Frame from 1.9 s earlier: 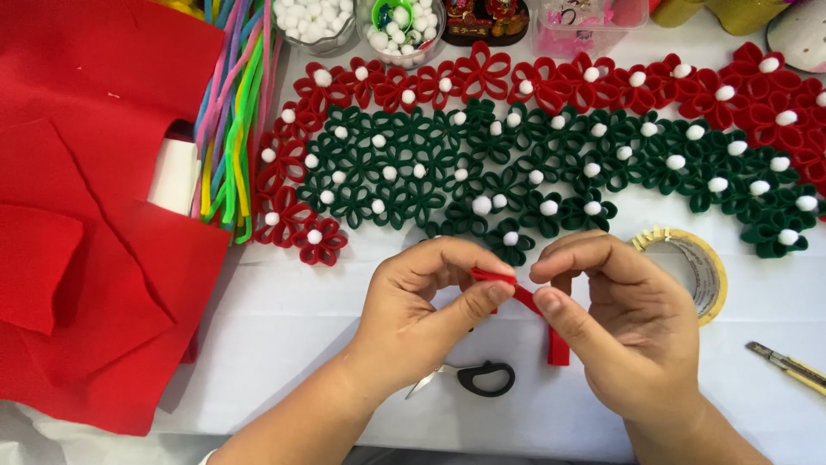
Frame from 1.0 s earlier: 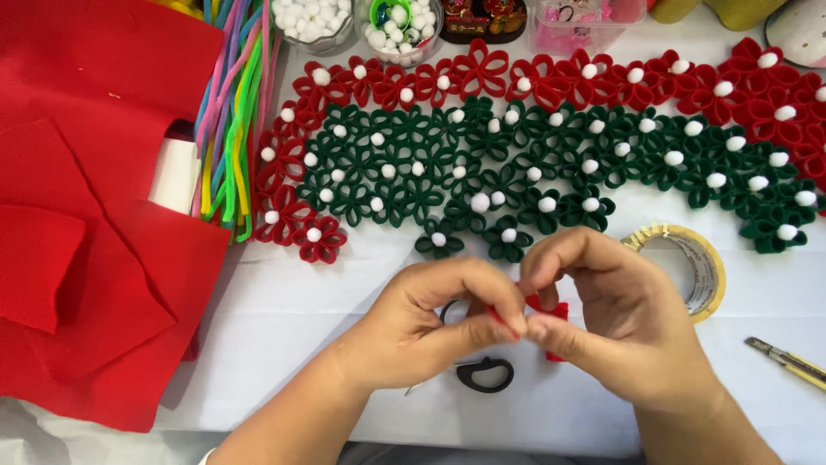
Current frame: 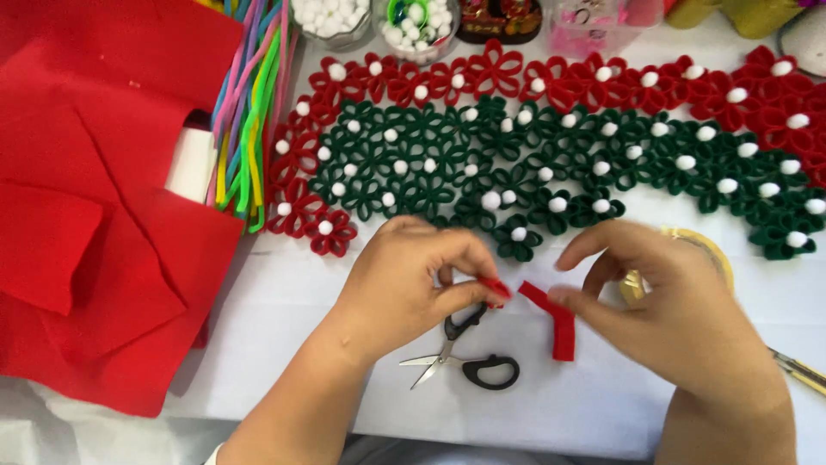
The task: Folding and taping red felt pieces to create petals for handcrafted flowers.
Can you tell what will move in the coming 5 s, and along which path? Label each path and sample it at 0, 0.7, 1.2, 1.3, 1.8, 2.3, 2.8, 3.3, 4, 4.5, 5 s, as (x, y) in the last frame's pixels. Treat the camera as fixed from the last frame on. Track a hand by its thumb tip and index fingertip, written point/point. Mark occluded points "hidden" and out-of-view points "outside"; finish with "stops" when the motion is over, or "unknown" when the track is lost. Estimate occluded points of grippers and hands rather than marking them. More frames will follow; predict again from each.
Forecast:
red felt petal: (496, 289) (511, 304) stops
red felt strip: (537, 296) (525, 296) (533, 303) (534, 300) (524, 299) (543, 284) (529, 294) (533, 287) (528, 300) (523, 297) (514, 287)
left hand: (500, 301)/(489, 284) (497, 287)/(521, 268) (522, 320)/(520, 281) (517, 311)/(517, 272) (518, 322)/(512, 280) (506, 296)/(527, 277) (507, 298)/(519, 275) (508, 300)/(517, 259) (519, 310)/(520, 295) (515, 310)/(517, 289) (508, 300)/(509, 286)
right hand: (566, 306)/(572, 270) (543, 311)/(550, 258) (549, 313)/(567, 242) (548, 320)/(566, 238) (557, 313)/(605, 250) (569, 297)/(637, 233) (556, 311)/(624, 243) (547, 309)/(608, 244) (745, 224)/(774, 181) (699, 241)/(673, 229) (694, 224)/(690, 223)

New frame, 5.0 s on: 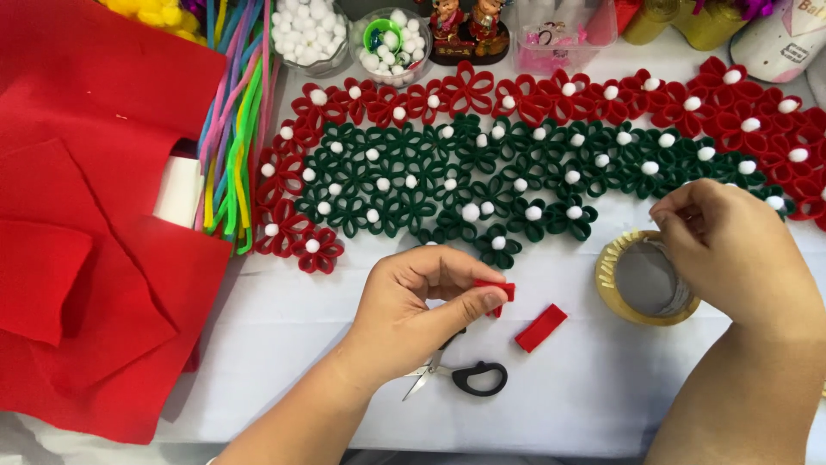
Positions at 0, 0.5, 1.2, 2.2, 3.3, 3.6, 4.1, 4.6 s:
red felt strip: (497, 289) (487, 270) (488, 275) (488, 280) (481, 288) (484, 298) (490, 331) (499, 301)
left hand: (494, 303)/(494, 289) (488, 285)/(489, 262) (492, 293)/(488, 271) (501, 294)/(495, 273) (495, 300)/(492, 280) (497, 308)/(499, 294) (496, 345)/(498, 327) (490, 316)/(492, 270)
right hand: (672, 225)/(669, 224) (531, 291)/(523, 274) (524, 290)/(519, 270) (516, 289)/(514, 272) (507, 299)/(512, 288) (509, 309)/(516, 295) (513, 344)/(529, 301) (548, 313)/(576, 282)

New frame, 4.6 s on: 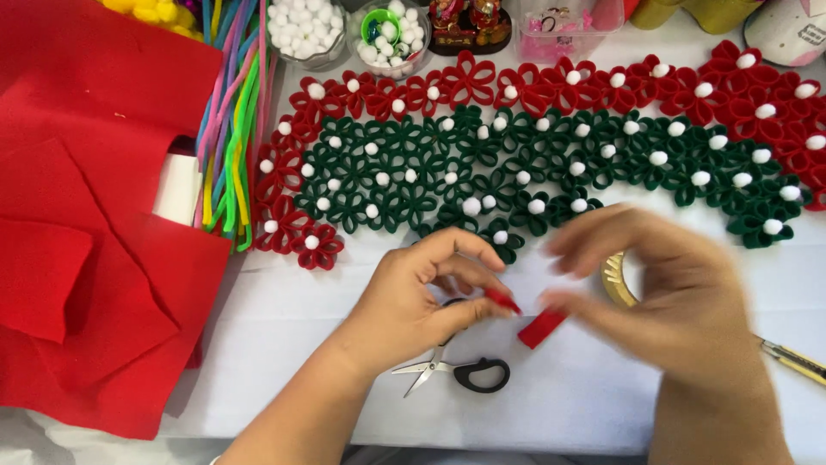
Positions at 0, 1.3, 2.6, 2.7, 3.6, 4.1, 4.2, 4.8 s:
red felt strip: (503, 301) (493, 315) stops
red felt strip: (542, 325) (542, 325) (568, 320) (536, 302) (501, 352) (489, 330) (482, 317) outside
left hand: (494, 315)/(496, 269) (488, 320)/(505, 296) outside/(507, 441) (489, 381)/(509, 343) (470, 385)/(492, 353) (476, 351)/(473, 340) (474, 338)/(470, 326) outside
right hand: (553, 312)/(582, 281) (649, 258)/(632, 230) (577, 340)/(626, 291) (543, 333)/(577, 276) (499, 371)/(509, 313) (489, 366)/(514, 293) (497, 352)/(519, 280) unknown

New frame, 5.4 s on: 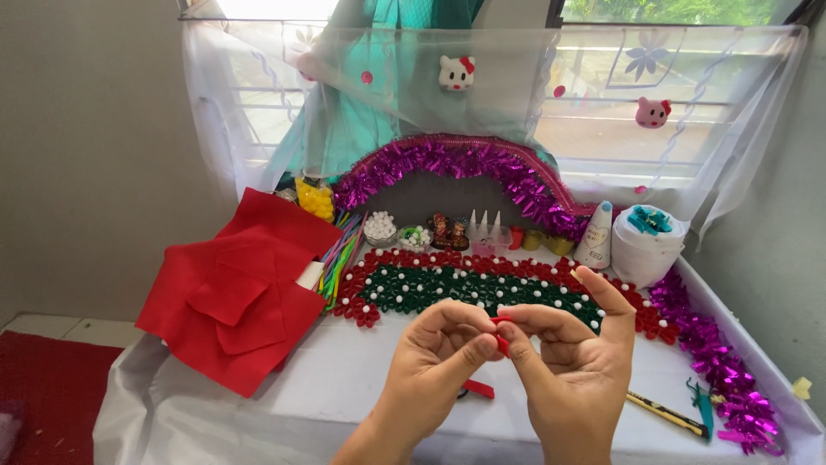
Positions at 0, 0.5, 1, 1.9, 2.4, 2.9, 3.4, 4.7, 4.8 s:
red felt strip: (501, 333) (486, 331) (490, 331) (487, 340) (494, 351) (494, 354) (486, 360) (484, 376) (489, 382)
left hand: (490, 345)/(487, 329) (476, 336)/(473, 318) (481, 347)/(474, 322) (477, 351)/(474, 333) (480, 364)/(480, 348) (482, 372)/(480, 355) (492, 375)/(484, 347) (500, 381)/(497, 373) (510, 391)/(505, 382)
right hand: (507, 337)/(583, 274) (499, 346)/(560, 279) (501, 350)/(574, 278) (548, 354)/(539, 342) (507, 368)/(507, 364) (506, 370)/(512, 364) (501, 371)/(499, 365) (515, 380)/(507, 370) (519, 381)/(512, 357)

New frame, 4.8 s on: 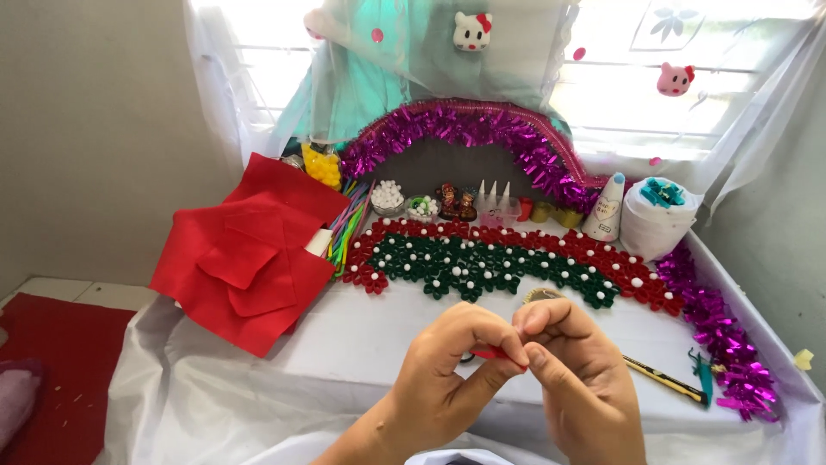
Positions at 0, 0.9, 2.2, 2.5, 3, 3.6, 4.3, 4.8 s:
red felt strip: (492, 357) (492, 357) (492, 357) (496, 334) (489, 340) (480, 322) (469, 308) (461, 309)
left hand: (522, 365)/(518, 357) (511, 358)/(506, 348) (484, 367)/(479, 357) (487, 354)/(484, 346) (482, 354)/(479, 350) (472, 336)/(469, 321) (466, 335)/(473, 320) (479, 350)/(471, 311)
right hand: (531, 355)/(524, 330) (518, 357)/(532, 315) (533, 320)/(538, 315) (536, 351)/(536, 329) (527, 341)/(534, 336) (541, 328)/(542, 326) (490, 321)/(489, 320) (505, 344)/(503, 341)

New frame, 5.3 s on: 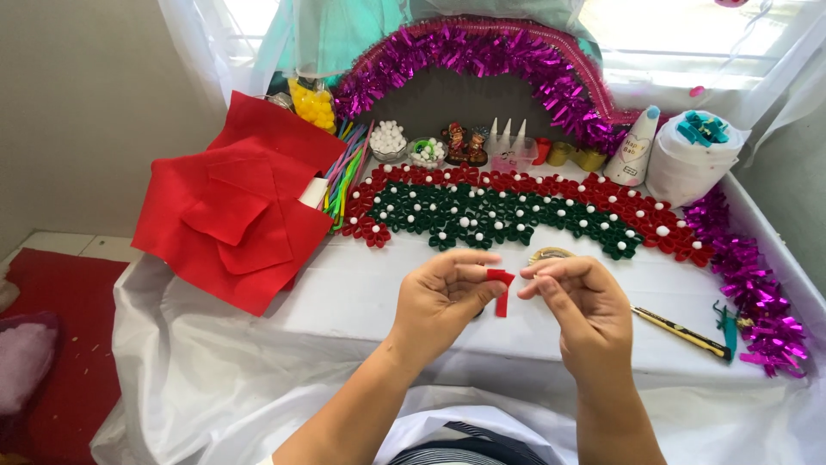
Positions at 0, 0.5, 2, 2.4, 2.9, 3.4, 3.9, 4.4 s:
red felt strip: (499, 276) (511, 293) (512, 301) (510, 302) (505, 321) stops
left hand: (498, 294)/(494, 261) (515, 324)/(478, 246) (503, 315)/(486, 274) (501, 314)/(483, 276) (505, 333)/(491, 296) (508, 334)/(488, 304) (507, 326)/(488, 310) (502, 337)/(476, 291)
right hand: (546, 285)/(546, 277) (554, 326)/(561, 317) (547, 335)/(561, 334) (562, 334)/(575, 332) (528, 330)/(535, 331) (521, 326)/(527, 324) (519, 331)/(523, 328) (531, 342)/(521, 336)

